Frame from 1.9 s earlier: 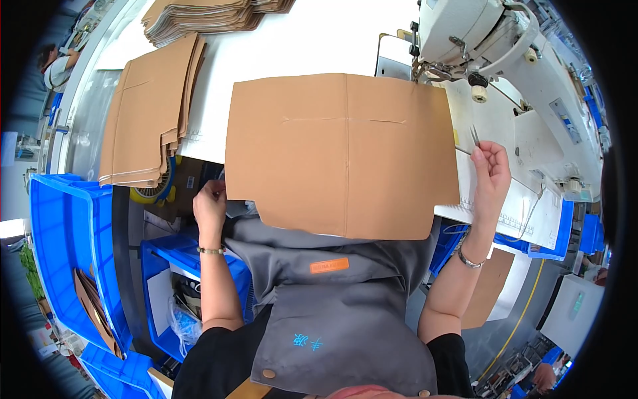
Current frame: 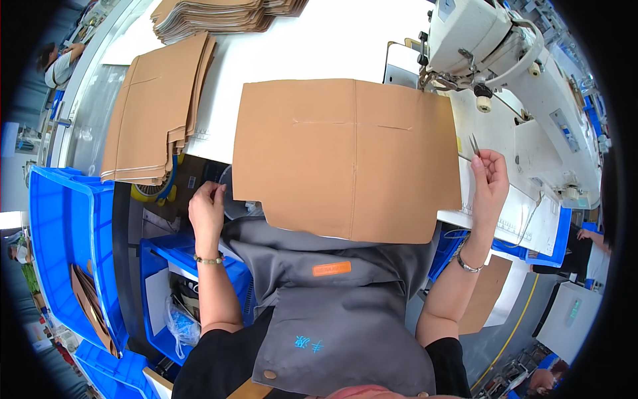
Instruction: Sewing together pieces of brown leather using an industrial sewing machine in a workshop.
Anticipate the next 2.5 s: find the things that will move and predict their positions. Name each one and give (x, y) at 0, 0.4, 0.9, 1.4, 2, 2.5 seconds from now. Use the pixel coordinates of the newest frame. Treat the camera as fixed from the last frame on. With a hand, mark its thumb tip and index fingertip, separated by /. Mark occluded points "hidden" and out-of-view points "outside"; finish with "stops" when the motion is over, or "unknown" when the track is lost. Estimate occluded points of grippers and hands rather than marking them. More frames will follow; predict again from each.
small metal thread snips: (475, 147) (478, 145) (482, 145) (496, 152) stops
left hand: (221, 185)/(217, 190) (228, 186)/(221, 190) (235, 182)/(233, 183) (258, 178)/(259, 183) (255, 183)/(246, 172) (236, 184)/(231, 178)
right hand: (476, 157)/(479, 152) (478, 156)/(480, 151) (484, 157)/(485, 154) (495, 160)/(502, 158) (487, 149)/(500, 158) (488, 149)/(502, 160)

